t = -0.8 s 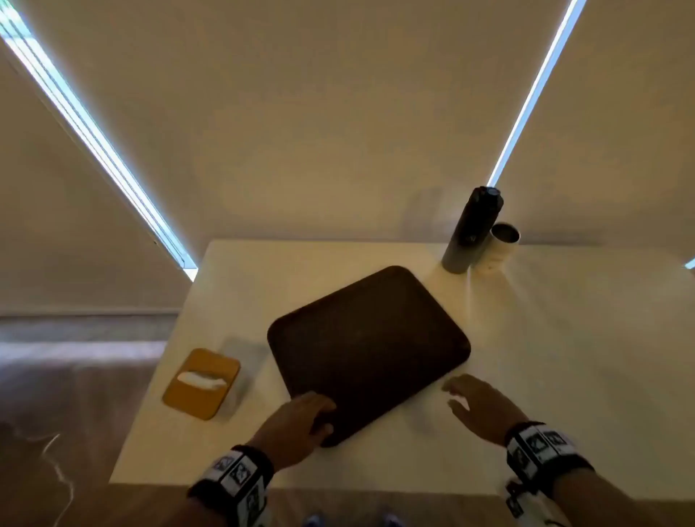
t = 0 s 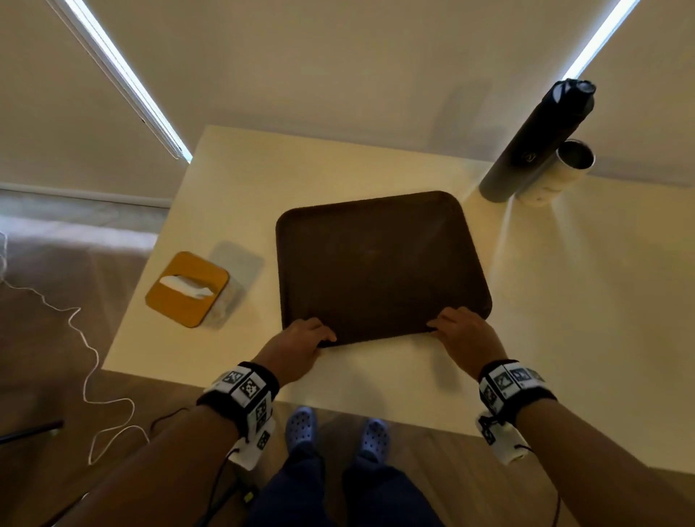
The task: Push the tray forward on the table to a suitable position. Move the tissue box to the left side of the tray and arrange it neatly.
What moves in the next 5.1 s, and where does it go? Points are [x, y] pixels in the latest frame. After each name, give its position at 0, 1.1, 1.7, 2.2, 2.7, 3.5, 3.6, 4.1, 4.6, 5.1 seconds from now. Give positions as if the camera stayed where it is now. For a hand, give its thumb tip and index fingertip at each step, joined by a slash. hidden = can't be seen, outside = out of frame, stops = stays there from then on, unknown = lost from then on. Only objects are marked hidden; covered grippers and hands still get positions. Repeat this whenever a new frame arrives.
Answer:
dark brown tray: [380, 268] [375, 240] [377, 206] stops
orange-lidded tissue box: [188, 289] [188, 289] [188, 289] [188, 289] [188, 289] [185, 253] [188, 230] [219, 154] [227, 150] [226, 149]
left hand: [319, 345]/[335, 336] [294, 293]/[271, 272] [299, 254]/[275, 235] [303, 265]/[286, 244] [230, 303]/[204, 277] [184, 294]/[146, 247] [185, 271]/[149, 223] [213, 185]/[187, 145] [220, 174]/[197, 140] [200, 153]/[199, 143]
right hand: [441, 339]/[434, 327] [438, 318]/[440, 313] [435, 274]/[437, 272] [412, 280]/[416, 265] [283, 313]/[288, 275] [207, 281]/[220, 244] [211, 259]/[225, 223] [234, 180]/[254, 159] [239, 178]/[268, 149] [212, 181]/[258, 146]

